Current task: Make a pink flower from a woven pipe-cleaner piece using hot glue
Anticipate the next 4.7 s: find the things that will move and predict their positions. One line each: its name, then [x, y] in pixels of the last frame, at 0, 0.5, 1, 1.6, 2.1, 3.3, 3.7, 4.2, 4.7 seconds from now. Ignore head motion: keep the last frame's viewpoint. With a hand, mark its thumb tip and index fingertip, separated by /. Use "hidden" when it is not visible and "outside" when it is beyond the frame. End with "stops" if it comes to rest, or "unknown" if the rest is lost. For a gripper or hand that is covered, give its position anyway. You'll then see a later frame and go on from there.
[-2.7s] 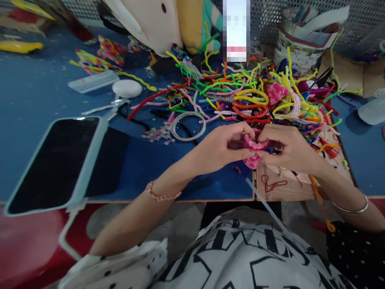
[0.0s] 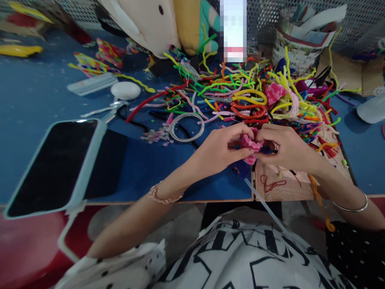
pink woven pipe-cleaner tube: [251, 149] [251, 149] [250, 148] [252, 145] [255, 138] [256, 134] stops
left hand: [254, 151]/[253, 143] [254, 152]/[253, 144] [254, 152]/[254, 144] [256, 148]/[256, 140] [257, 143]/[260, 134] [263, 136]/[272, 113] [261, 134]/[271, 113] [259, 139]/[264, 104] [254, 142]/[265, 104]
right hand: [253, 152]/[262, 151] [251, 153]/[262, 152] [251, 153]/[261, 151] [253, 150]/[262, 148] [253, 146]/[265, 143] [252, 144]/[268, 138] [251, 143]/[266, 138] stops

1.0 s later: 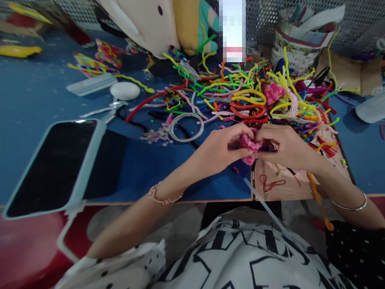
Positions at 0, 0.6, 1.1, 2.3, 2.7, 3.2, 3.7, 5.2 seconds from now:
pink woven pipe-cleaner tube: [250, 148] [251, 144] [254, 137] [255, 133] [256, 132] [254, 132] stops
left hand: [254, 151]/[253, 143] [255, 148]/[255, 140] [256, 142]/[259, 133] [262, 136]/[271, 113] [260, 134]/[270, 112] [258, 139]/[263, 104] [253, 142]/[264, 104] [250, 139]/[263, 108]
right hand: [250, 152]/[260, 150] [252, 150]/[261, 147] [252, 145]/[264, 143] [251, 144]/[267, 138] [250, 143]/[265, 137] [248, 143]/[264, 138] [248, 143]/[263, 138] [253, 138]/[263, 144]

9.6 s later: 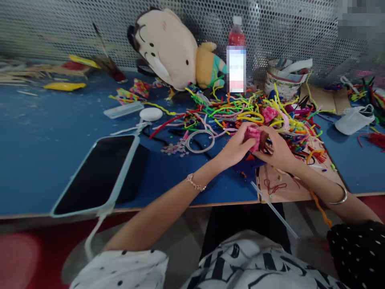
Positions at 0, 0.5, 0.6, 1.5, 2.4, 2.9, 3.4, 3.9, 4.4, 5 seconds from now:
left hand: [253, 140]/[257, 128] [256, 137]/[257, 126] [257, 136]/[258, 126] [256, 140]/[256, 121] [260, 144]/[254, 130] [263, 143]/[255, 131] [264, 140]/[255, 140] [260, 141]/[255, 145] stops
right hand: [252, 151]/[253, 132] [252, 149]/[256, 128] [252, 150]/[256, 127] [254, 149]/[253, 127] [254, 149]/[262, 126] [256, 146]/[261, 127] [261, 139]/[257, 134] [260, 140]/[261, 143] stops

